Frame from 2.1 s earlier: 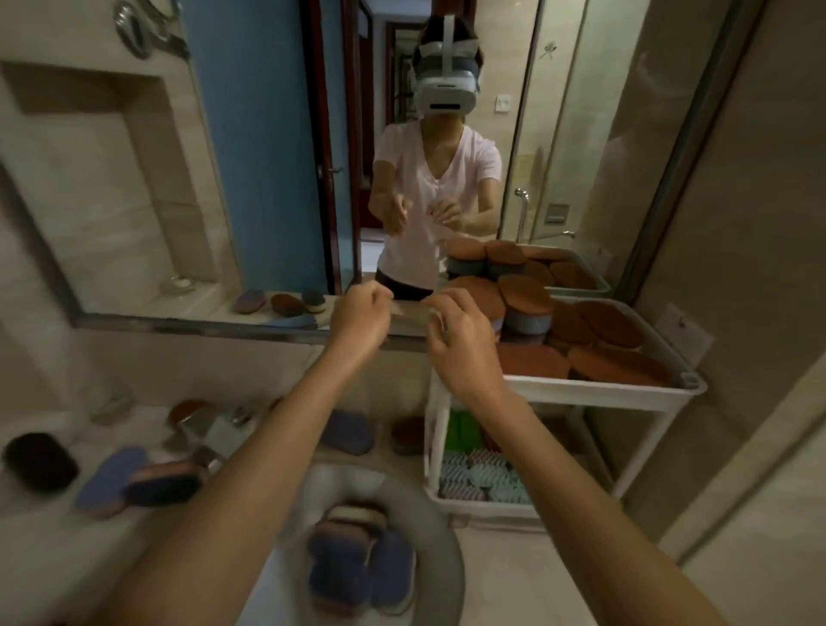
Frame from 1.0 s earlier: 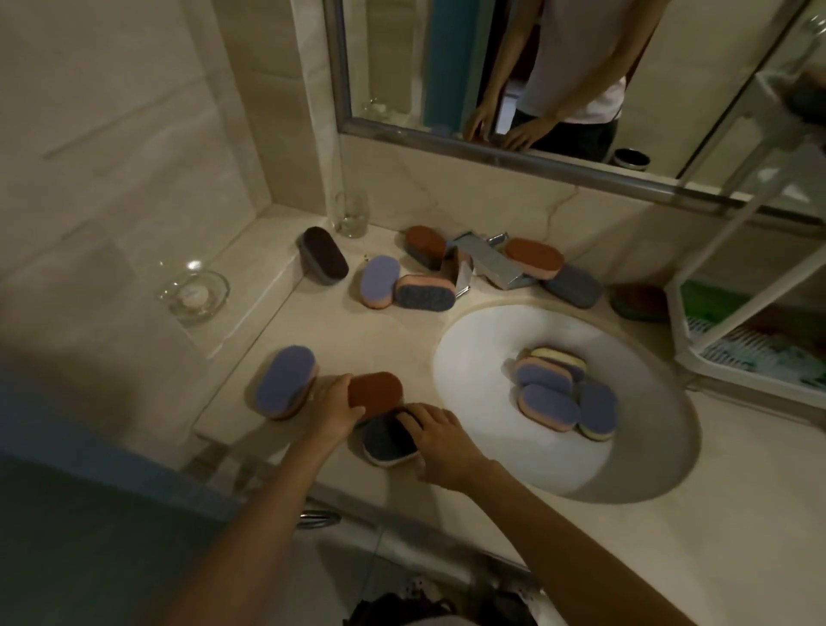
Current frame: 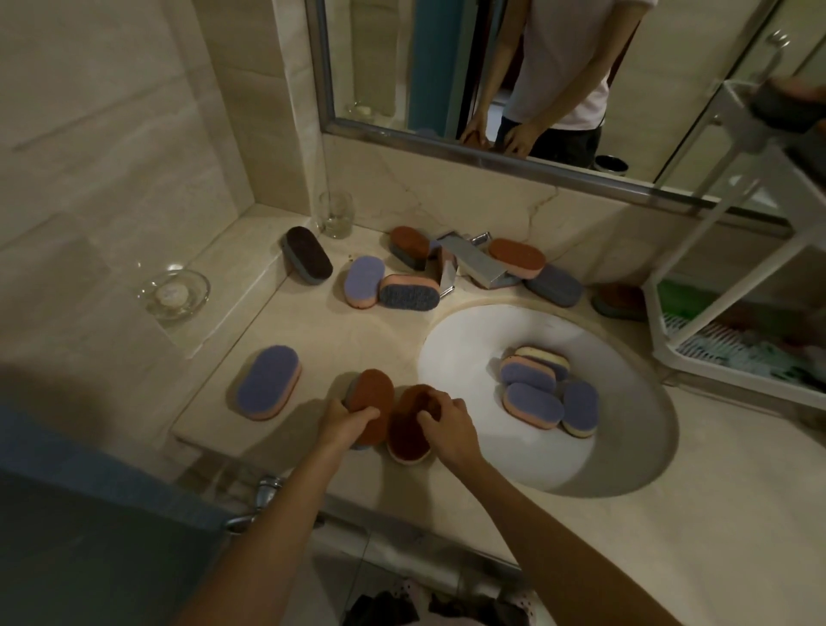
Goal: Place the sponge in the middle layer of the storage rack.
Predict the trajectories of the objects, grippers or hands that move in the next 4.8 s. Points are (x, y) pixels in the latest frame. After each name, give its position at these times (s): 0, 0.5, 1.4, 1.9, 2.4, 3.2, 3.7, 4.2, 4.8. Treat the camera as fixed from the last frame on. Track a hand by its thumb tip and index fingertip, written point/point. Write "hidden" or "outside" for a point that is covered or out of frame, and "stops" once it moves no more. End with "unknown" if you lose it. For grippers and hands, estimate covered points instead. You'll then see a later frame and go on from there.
brown and grey oval sponge: (370, 404) (361, 368) outside outside outside outside outside outside outside
brown, yellow and black oval sponge: (410, 425) (416, 407) outside outside outside outside outside stops
left hand: (379, 408)/(349, 400) (365, 369)/(341, 363) outside outside outside outside outside outside outside
right hand: (421, 410)/(430, 391) (399, 423)/(426, 379) outside outside outside outside outside outside outside

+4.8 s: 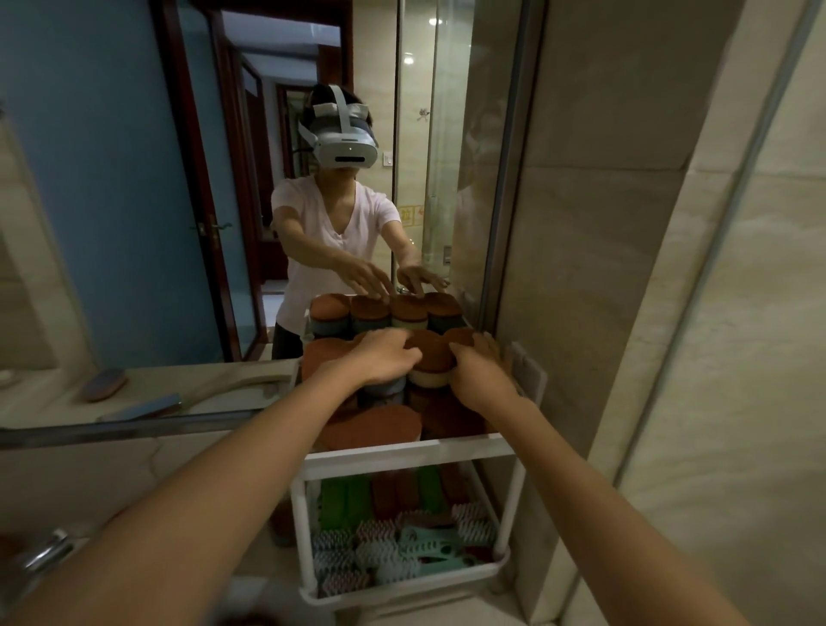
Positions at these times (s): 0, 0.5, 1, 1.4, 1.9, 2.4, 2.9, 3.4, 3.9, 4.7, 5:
brown, pink and purple oval sponge: hidden outside outside outside outside outside outside outside outside (325, 391) (370, 371)
brown, pink and purple oval sponge: outside outside outside outside outside outside outside outside outside (277, 374) (278, 373)
left hand: (419, 348)/(417, 345) (124, 477)/(149, 471) outside outside outside outside outside outside outside (266, 378)/(268, 367) (274, 368)/(274, 363)
right hand: (453, 370)/(448, 344) (178, 495)/(166, 454) outside outside outside outside outside outside outside (318, 406)/(351, 377) (371, 399)/(393, 338)

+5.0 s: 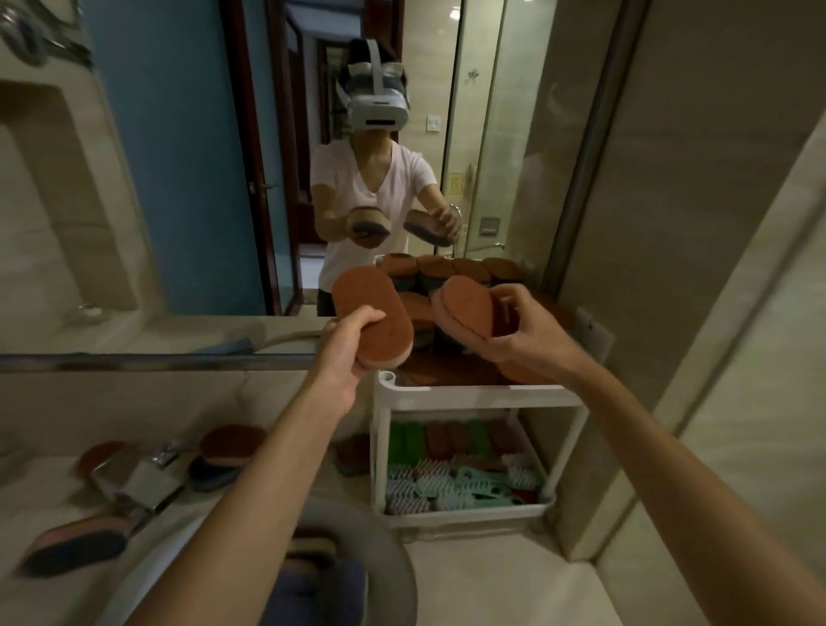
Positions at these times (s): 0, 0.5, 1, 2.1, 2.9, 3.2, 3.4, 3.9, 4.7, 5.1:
brown, pink and purple oval sponge: (469, 316) (444, 354) (451, 359) (469, 357) (453, 356) stops
brown, pink and purple oval sponge: (373, 316) (364, 330) (397, 305) (531, 353) stops
brown, pink and purple oval sponge: (288, 625) (288, 625) (288, 625) (288, 625) (288, 625) (288, 625) (288, 625) outside (326, 605) (331, 612)
brown, pink and purple oval sponge: (284, 579) (284, 579) (284, 579) (284, 579) (284, 579) (284, 579) (284, 579) (284, 579) (283, 604) (272, 618)
left hand: (383, 308)/(373, 307) (373, 321)/(367, 319) (404, 297)/(355, 282) (474, 344)/(480, 327) (416, 338)/(422, 325) (257, 504)/(265, 489) (213, 596)/(220, 590) (217, 606)/(220, 598) (289, 585)/(265, 620) (282, 624)/(246, 600)
right hand: (466, 342)/(482, 291) (435, 371)/(443, 321) (471, 343)/(462, 287) (530, 367)/(521, 321) (473, 403)/(453, 376) (320, 562)/(309, 550) (294, 621)/(300, 623) outside/(302, 585) (325, 600)/(334, 604) (327, 603)/(339, 610)

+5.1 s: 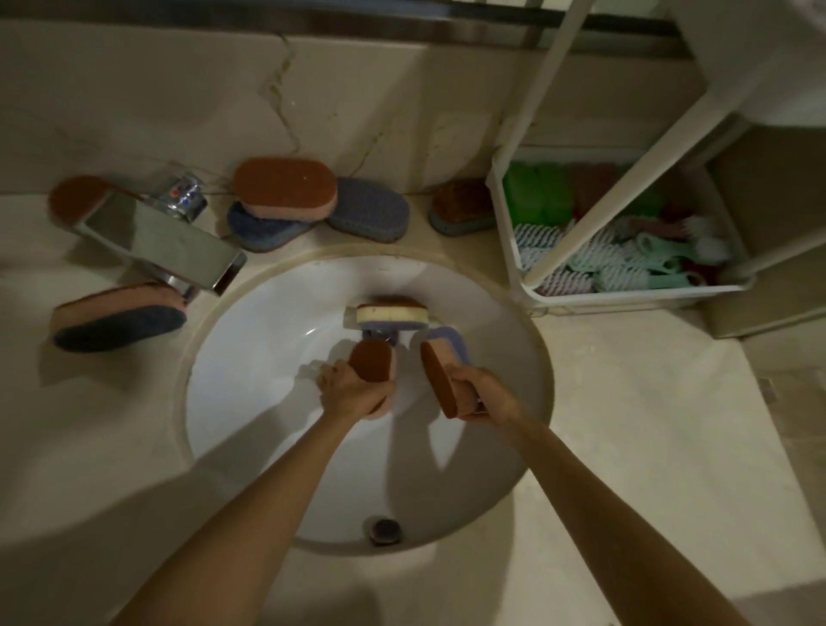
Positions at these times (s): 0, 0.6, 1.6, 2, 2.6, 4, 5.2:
brown, pink and purple oval sponge: (448, 377) (521, 346) outside outside outside outside hidden
brown, pink and purple oval sponge: (373, 373) (452, 311) hidden outside outside outside outside
left hand: (393, 384)/(342, 358) (481, 330)/(429, 294) unknown
right hand: (448, 373)/(453, 373) (536, 379)/(503, 333) outside unknown

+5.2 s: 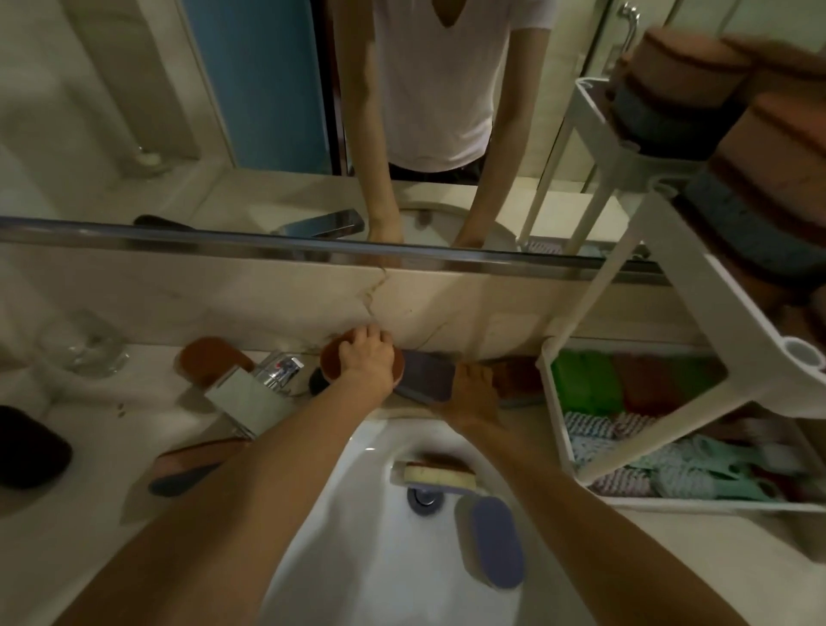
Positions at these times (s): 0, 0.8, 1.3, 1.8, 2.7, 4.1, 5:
brown, pink and purple oval sponge: (360, 359) (424, 286) outside outside outside outside outside
brown and grey oval sponge: (430, 377) (539, 359) outside outside outside outside outside
left hand: (387, 371)/(381, 330) (488, 267)/(375, 229) outside outside outside outside (507, 357)/(502, 365)
right hand: (426, 398)/(452, 366) (524, 391)/(614, 313) unknown

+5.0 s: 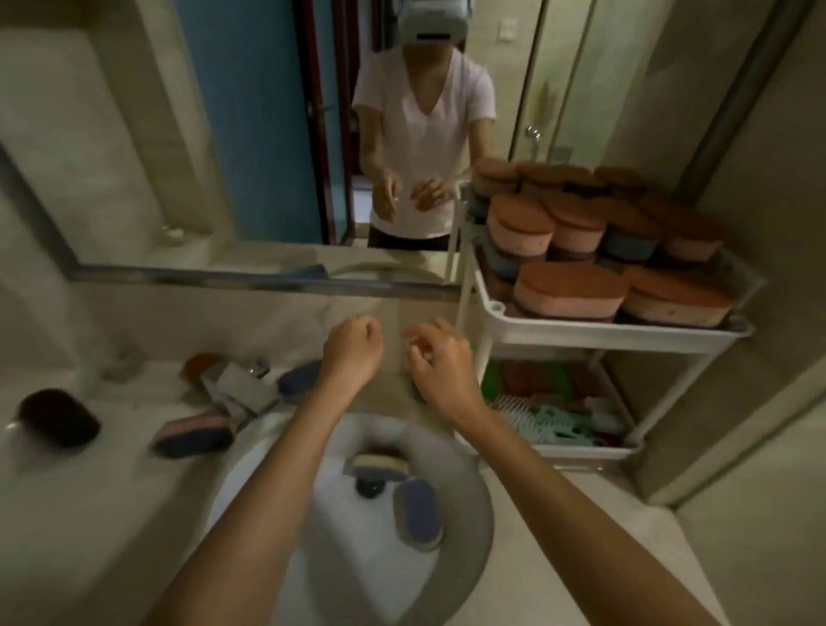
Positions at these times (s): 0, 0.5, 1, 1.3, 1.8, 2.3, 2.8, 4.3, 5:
brown and blue-grey oval sponge: (301, 379) (301, 379) (303, 372) (308, 382) (335, 382) (335, 326) (472, 246) (618, 235) (594, 259)
brown and dark grey oval sponge: (429, 381) (429, 381) (432, 378) (407, 382) (404, 380) (405, 353) (547, 265) (765, 260) (765, 260)
left hand: (370, 321)/(377, 333) (350, 422)/(349, 428) (329, 398)/(318, 363) (323, 423)/(318, 391) (354, 404)/(333, 375) (336, 306)/(324, 301) (466, 207)/(456, 197) (592, 187)/(577, 201) (577, 241)/(536, 223)
right hand: (414, 345)/(404, 335) (413, 408)/(412, 376) (418, 390)/(417, 362) (399, 387)/(402, 363) (386, 392)/(409, 358) (392, 336)/(429, 315) (530, 229)/(575, 221) (626, 264)/(625, 199) (608, 277)/(596, 225)

